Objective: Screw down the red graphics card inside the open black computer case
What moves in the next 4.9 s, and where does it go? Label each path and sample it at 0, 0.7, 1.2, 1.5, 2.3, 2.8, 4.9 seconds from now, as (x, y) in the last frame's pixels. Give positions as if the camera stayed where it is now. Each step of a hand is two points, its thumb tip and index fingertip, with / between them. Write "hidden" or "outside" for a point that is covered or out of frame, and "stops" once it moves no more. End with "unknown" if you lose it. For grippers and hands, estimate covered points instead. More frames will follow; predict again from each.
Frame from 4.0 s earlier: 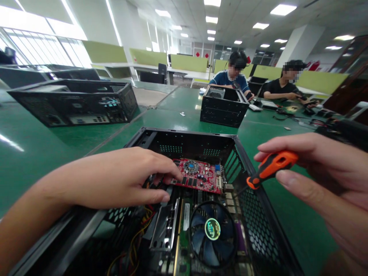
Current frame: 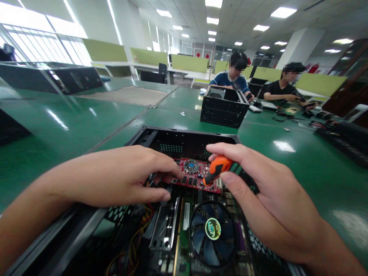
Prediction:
orange and black screwdriver: (214, 172) (211, 178) (210, 179) (214, 185) (254, 180) (245, 177) (264, 233)
right hand: (226, 170)/(199, 157) (221, 171)/(195, 162) (219, 174)/(194, 164) (205, 189)/(200, 188) (260, 176)/(237, 173) (253, 168)/(228, 168) (259, 234)/(252, 240)

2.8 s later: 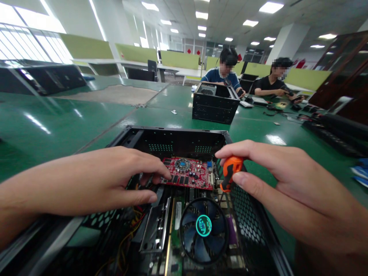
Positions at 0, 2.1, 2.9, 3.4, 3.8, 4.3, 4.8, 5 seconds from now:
orange and black screwdriver: (229, 175) (243, 233) (251, 248) (228, 250) (194, 252) (195, 257) (191, 256) (189, 256)
right hand: (236, 165)/(212, 167) (238, 235)/(232, 242) (244, 252)/(238, 237) (221, 265)/(212, 248) (187, 252)/(176, 244) outside/(167, 256) outside/(172, 262) outside/(156, 271)

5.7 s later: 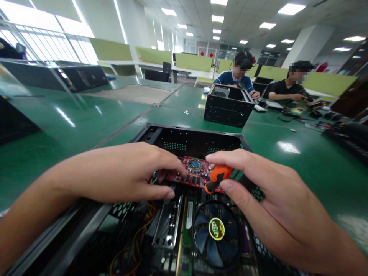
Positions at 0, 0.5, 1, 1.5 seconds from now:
orange and black screwdriver: (216, 179) (216, 180) (222, 175) (279, 171)
left hand: (171, 193)/(188, 185) (171, 191)/(188, 185) (171, 192)/(183, 186) (176, 185)/(177, 164)
right hand: (228, 176)/(201, 172) (229, 174)/(202, 170) (236, 170)/(209, 155) (292, 167)/(258, 157)

